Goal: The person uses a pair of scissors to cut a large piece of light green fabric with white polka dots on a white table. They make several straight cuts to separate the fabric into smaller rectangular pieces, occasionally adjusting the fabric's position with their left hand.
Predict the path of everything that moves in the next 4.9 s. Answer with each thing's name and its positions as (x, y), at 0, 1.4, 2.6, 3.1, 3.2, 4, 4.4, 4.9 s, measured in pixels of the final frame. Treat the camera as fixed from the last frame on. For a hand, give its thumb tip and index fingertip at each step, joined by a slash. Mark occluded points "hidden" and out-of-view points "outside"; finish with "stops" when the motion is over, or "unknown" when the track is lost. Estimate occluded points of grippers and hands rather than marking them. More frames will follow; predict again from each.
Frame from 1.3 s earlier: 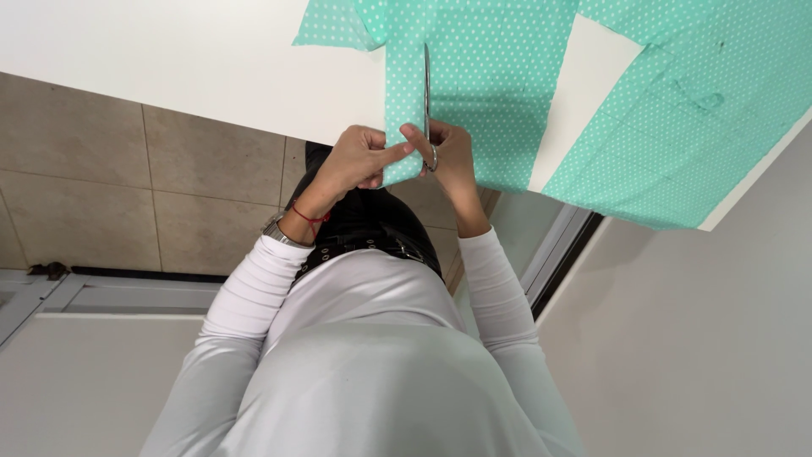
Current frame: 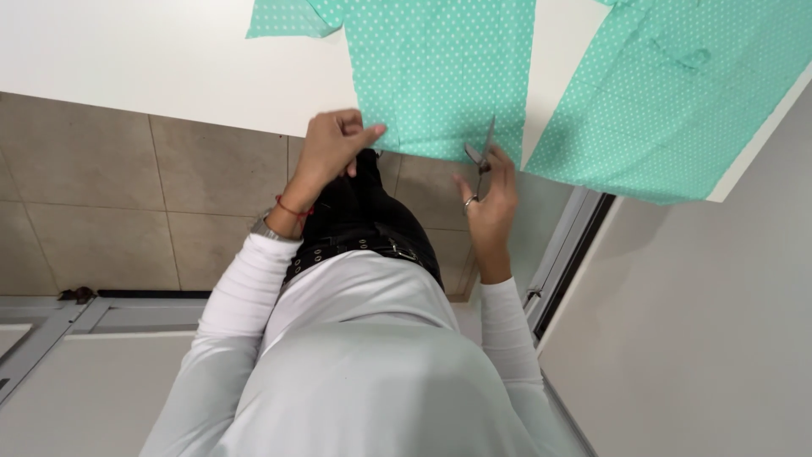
metal scissors: (483, 163) (400, 128) (391, 89) (393, 79) (391, 71) (393, 53) (391, 45) (396, 34)
green polka-dot fabric rectangle: (444, 57) (439, 75) (445, 71) (443, 75) (443, 70) (444, 65) (446, 68) (455, 63)
green polka-dot fabric strip: (370, 63) (371, 75) (368, 71) (368, 71) (368, 66) (367, 64) (369, 68) (352, 67)
left hand: (385, 127)/(350, 143) (370, 107)/(371, 119) (373, 107)/(366, 121) (374, 107)/(359, 122) (375, 108)/(359, 123) (375, 111)/(351, 122) (371, 113)/(357, 123) (354, 60)/(331, 72)
right hand: (453, 176)/(473, 165) (381, 149)/(387, 158) (368, 107)/(386, 135) (369, 100)/(383, 119) (369, 99)/(384, 119) (368, 80)/(389, 105) (366, 71)/(387, 98) (376, 63)/(383, 82)

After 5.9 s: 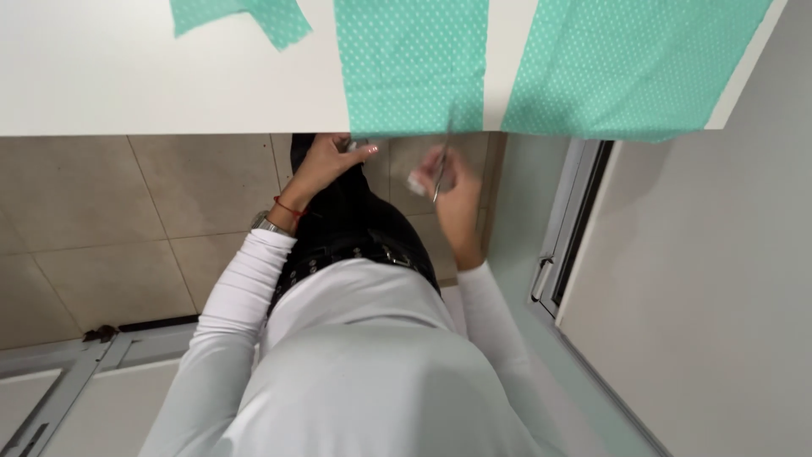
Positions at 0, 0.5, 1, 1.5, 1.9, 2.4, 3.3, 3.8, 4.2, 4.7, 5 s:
metal scissors: (443, 159) (394, 211) (399, 220) (398, 220) (398, 212) (397, 210) (397, 209) (395, 198) (395, 198) (394, 192) (392, 189)
green polka-dot fabric rectangle: (414, 48) (408, 107) (415, 132) (412, 131) (413, 129) (413, 122) (413, 122) (414, 121) (413, 118) stops
left hand: (371, 155)/(367, 138) (382, 175)/(379, 176) (392, 188)/(360, 198) (390, 191)/(379, 192) (391, 195)/(379, 197) (386, 196)/(382, 188) (385, 165)/(356, 192) (385, 170)/(349, 196) (385, 170)/(354, 196) (384, 170)/(353, 194) (380, 154)/(344, 181)
right hand: (411, 168)/(430, 153) (380, 242)/(385, 225) (380, 242)/(391, 239) (380, 244)/(393, 245) (379, 236)/(389, 238) (378, 235)/(389, 237) (377, 234)/(390, 237) (373, 224)/(389, 227) (374, 223)/(388, 229) (372, 217)/(387, 223) (371, 213)/(383, 217)

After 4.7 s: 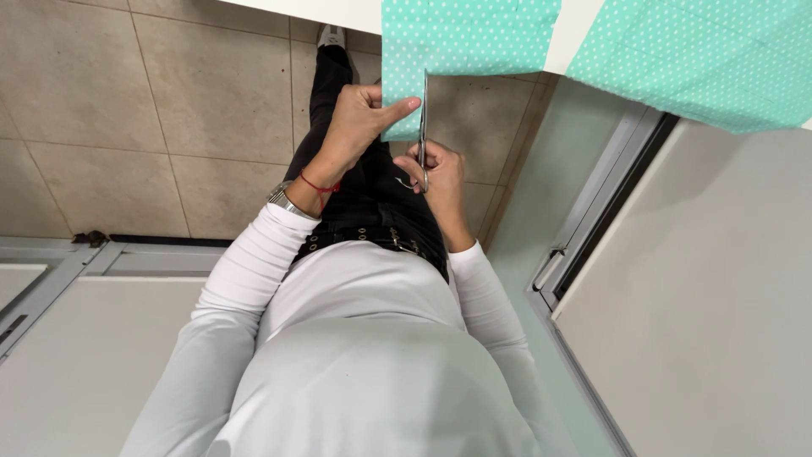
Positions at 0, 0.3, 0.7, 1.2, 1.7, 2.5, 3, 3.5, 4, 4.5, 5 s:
metal scissors: (424, 131) (423, 126) (422, 118) (425, 103) (424, 100) (426, 74) (426, 62) (426, 42) (426, 24) (426, 5) outside
green polka-dot fabric rectangle: (469, 27) (469, 26) (469, 23) (471, 15) (473, 5) outside outside outside outside outside outside
green polka-dot fabric strip: (403, 53) (401, 43) (401, 39) (403, 34) (402, 18) outside outside outside outside outside outside
left hand: (419, 98)/(376, 120) (418, 74)/(368, 100) (416, 79)/(364, 104) (416, 82)/(378, 110) (411, 46)/(364, 78) (410, 48)/(365, 76) (407, 57)/(405, 55) (403, 71)/(403, 66) (398, 74)/(401, 68) stops
right hand: (393, 155)/(409, 167) (392, 150)/(405, 159) (392, 145)/(407, 159) (393, 130)/(407, 143) (392, 129)/(407, 142) (396, 103)/(408, 116) (392, 92)/(407, 113) (393, 68)/(406, 98) (389, 50)/(403, 84) (390, 31)/(405, 69) (387, 9)/(406, 56)

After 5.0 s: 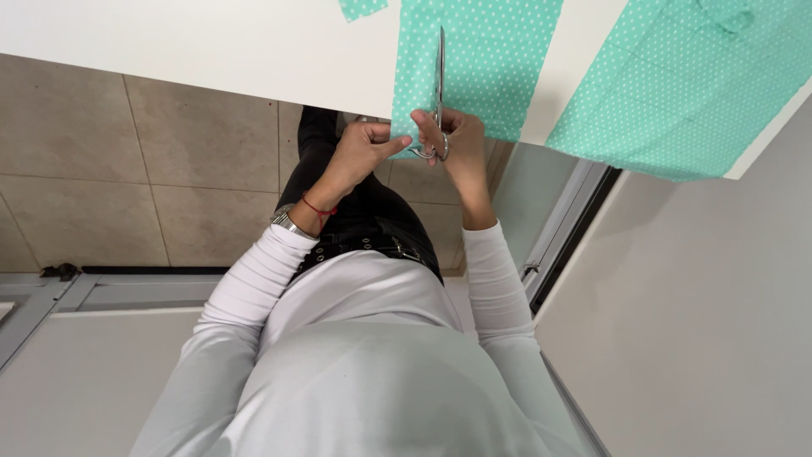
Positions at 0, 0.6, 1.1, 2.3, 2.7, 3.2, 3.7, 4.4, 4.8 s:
metal scissors: (440, 89) (441, 67) (444, 51) (445, 19) (448, 11) (447, 10) (448, 6) (524, 43) (491, 108)
green polka-dot fabric strip: (419, 61) (420, 57) (421, 56) (414, 51) (416, 49) (414, 50) (413, 48) outside outside
left hand: (403, 141)/(404, 135) (406, 145)/(407, 137) (408, 145)/(400, 145) (410, 146)/(367, 152) (409, 146)/(363, 150) (409, 147)/(369, 155) (410, 149)/(365, 150) outside outside
right hand: (410, 107)/(422, 139) (411, 85)/(422, 121) (413, 70)/(424, 110) (416, 39)/(426, 82) (417, 29)/(425, 72) (417, 27)/(428, 70) (418, 24)/(427, 67) (500, 52)/(519, 31) (479, 107)/(507, 85)

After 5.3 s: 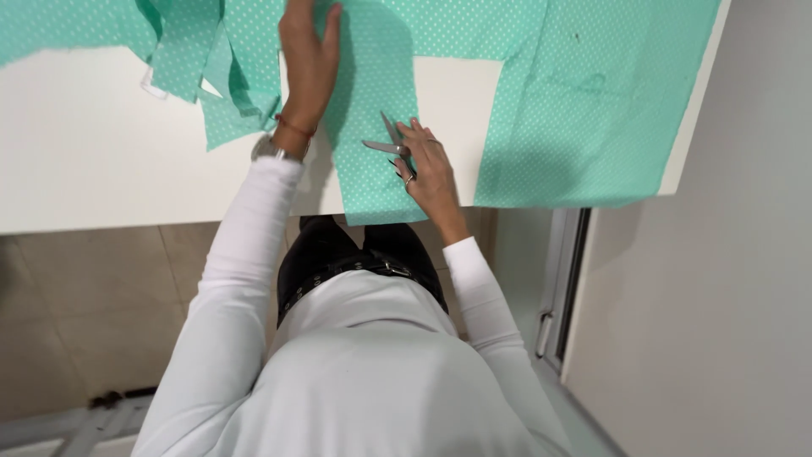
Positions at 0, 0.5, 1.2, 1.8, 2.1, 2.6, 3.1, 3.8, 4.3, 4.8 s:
metal scissors: (400, 150) (424, 124) (464, 233) (456, 230) (456, 231) (458, 232) (450, 223) (441, 218) (438, 219) (432, 215)
green polka-dot fabric rectangle: (378, 114) (388, 139) (403, 140) (410, 154) (411, 153) (411, 154) (410, 155) (412, 147) (410, 148) (408, 154)
left hand: (341, 11)/outside (380, 219)/(374, 216) (438, 218)/(439, 222) (437, 213)/(438, 217) (437, 214)/(437, 216) (437, 216)/(437, 217) (437, 218)/(437, 221) (422, 214)/(420, 217) (423, 217)/(422, 218) (428, 224)/(425, 234)
right hand: (398, 158)/(400, 136) (417, 145)/(422, 125) (458, 258)/(456, 249) (447, 256)/(450, 247) (447, 256)/(451, 250) (452, 259)/(459, 255) (444, 248)/(451, 247) (431, 242)/(445, 248) (431, 243)/(445, 250) (424, 238)/(443, 248)

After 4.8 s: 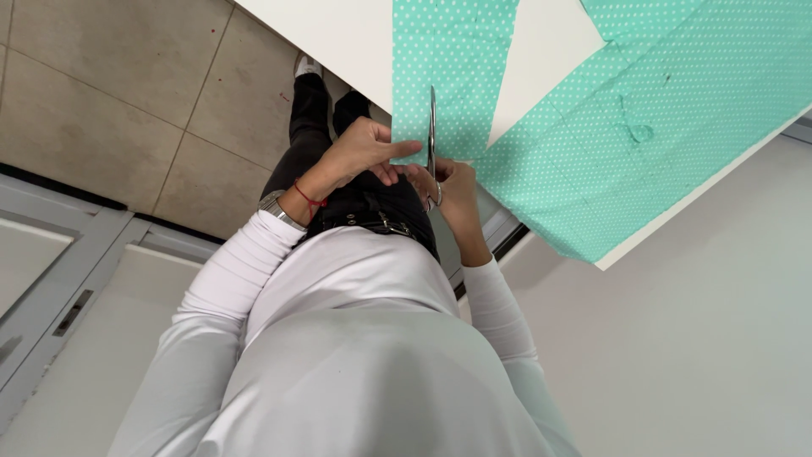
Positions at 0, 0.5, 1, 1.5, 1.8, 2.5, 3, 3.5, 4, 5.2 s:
metal scissors: (433, 142) (433, 133) (432, 122) (433, 108) (436, 93) (436, 79) (438, 60) (441, 52) (444, 57) (439, 30)
green polka-dot fabric rectangle: (452, 53) (450, 50) (450, 48) (450, 46) (450, 42) (451, 41) (452, 30) (448, 14) (456, 3) outside
left hand: (418, 149)/(403, 159) (421, 158)/(395, 170) (418, 163)/(398, 174) (416, 168)/(402, 176) (418, 170)/(397, 178) (415, 173)/(402, 182) (416, 173)/(404, 181) (419, 175)/(407, 182) (376, 61)/(356, 50) (417, 15)/outside
right hand: (407, 161)/(418, 186) (407, 154)/(421, 181) (399, 139)/(427, 178) (402, 130)/(427, 165) (407, 115)/(433, 151) (405, 100)/(430, 136) (410, 85)/(435, 118) (414, 66)/(433, 102) (414, 72)/(422, 98) (407, 61)/(416, 74)

